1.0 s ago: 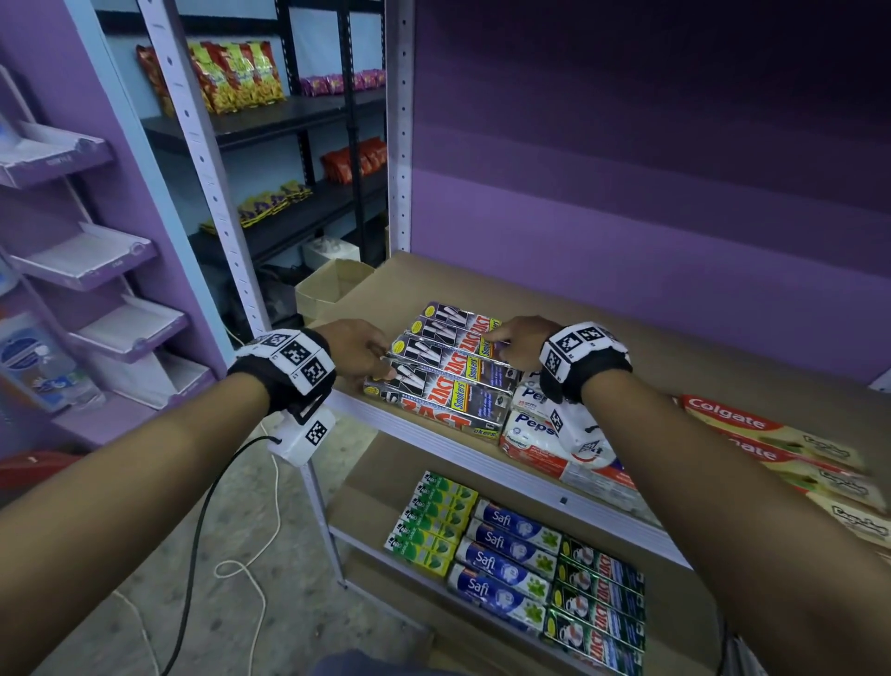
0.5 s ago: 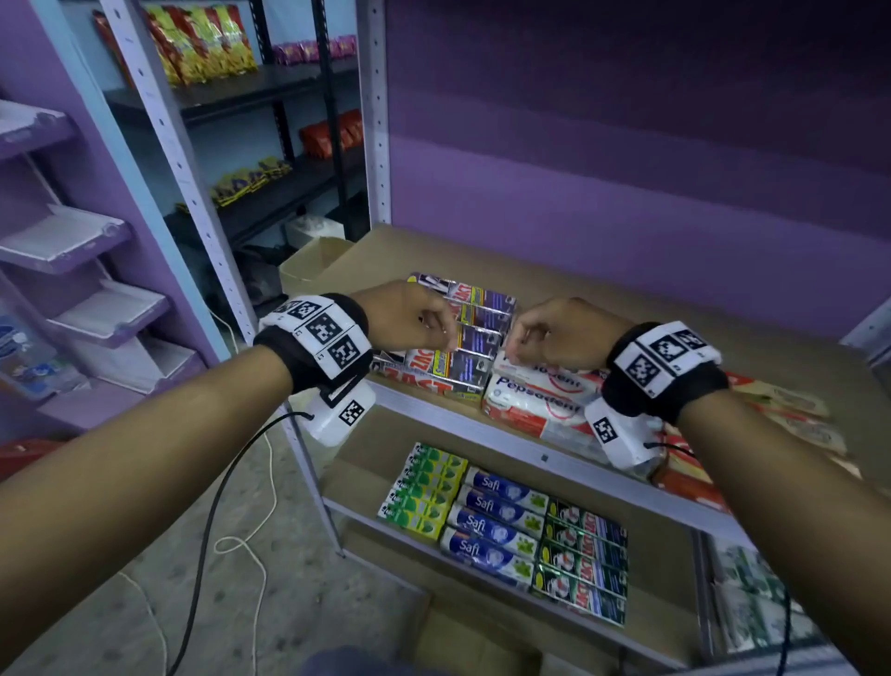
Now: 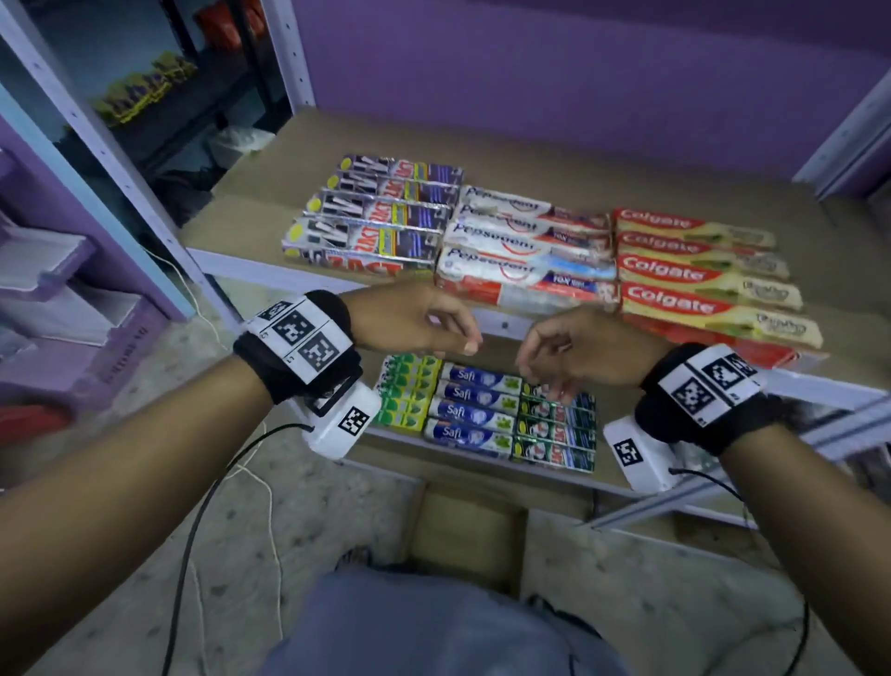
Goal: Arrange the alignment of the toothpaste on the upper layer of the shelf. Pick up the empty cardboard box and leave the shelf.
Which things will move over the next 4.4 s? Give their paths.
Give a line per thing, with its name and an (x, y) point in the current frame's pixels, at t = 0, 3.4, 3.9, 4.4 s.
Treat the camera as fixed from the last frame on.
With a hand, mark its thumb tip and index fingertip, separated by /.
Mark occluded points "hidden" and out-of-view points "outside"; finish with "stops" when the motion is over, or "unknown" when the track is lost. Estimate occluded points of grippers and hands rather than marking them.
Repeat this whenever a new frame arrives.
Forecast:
empty brown cardboard box: (466, 538) hidden (435, 546) (302, 555)

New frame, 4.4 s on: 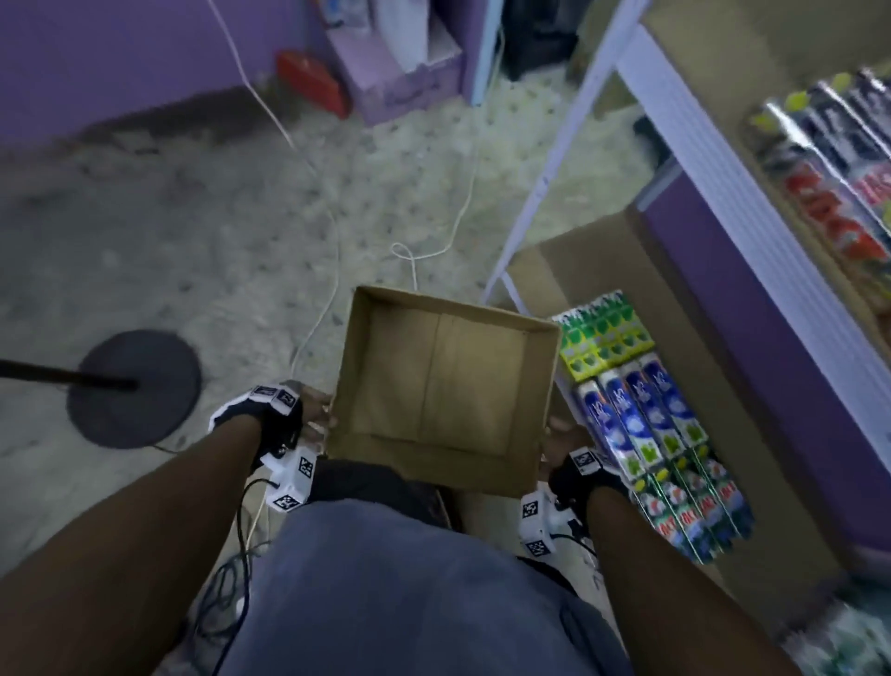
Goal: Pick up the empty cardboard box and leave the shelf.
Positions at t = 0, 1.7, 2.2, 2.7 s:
empty brown cardboard box: (444, 390) (426, 336) (433, 347) (438, 355)
right hand: (538, 442)/(545, 424) (490, 330)/(489, 332) unknown

